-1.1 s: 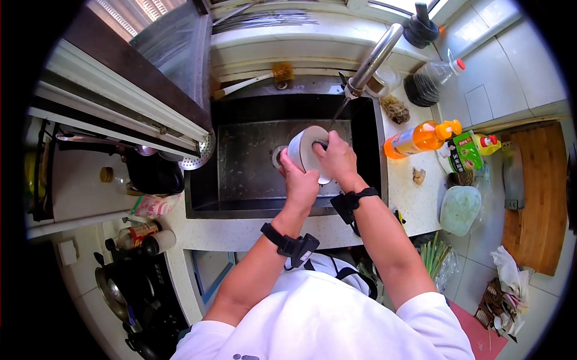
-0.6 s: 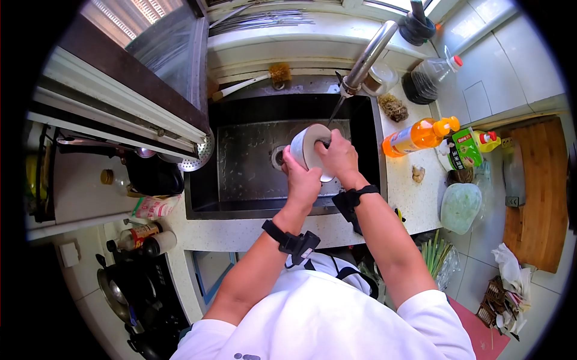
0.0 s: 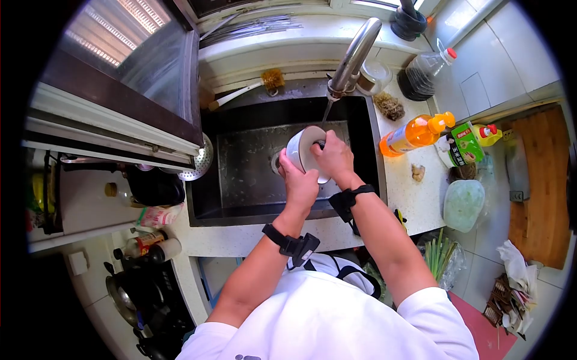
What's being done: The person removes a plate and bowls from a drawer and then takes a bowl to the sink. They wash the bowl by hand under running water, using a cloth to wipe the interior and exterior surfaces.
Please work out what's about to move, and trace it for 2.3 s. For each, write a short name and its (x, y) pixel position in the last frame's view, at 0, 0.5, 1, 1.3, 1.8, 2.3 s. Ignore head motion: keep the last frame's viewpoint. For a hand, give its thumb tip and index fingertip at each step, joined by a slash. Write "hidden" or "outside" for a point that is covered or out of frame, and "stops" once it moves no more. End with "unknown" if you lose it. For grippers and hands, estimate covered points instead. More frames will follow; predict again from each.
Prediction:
white bowl: (307, 151) (293, 149) (282, 147) (307, 150) (310, 145) (310, 141)
dark gray cloth: (319, 144) (327, 166) (329, 150) (321, 141) stops
left hand: (310, 172)/(284, 148) (284, 164)/(265, 138) (277, 165)/(258, 142) (305, 167)/(283, 144) (311, 165)/(288, 140) (311, 162)/(288, 136)
right hand: (316, 146)/(328, 142) (328, 152)/(326, 149) (327, 149)/(328, 145) (319, 143)/(324, 138) (315, 138)/(324, 135) (316, 134)/(325, 133)

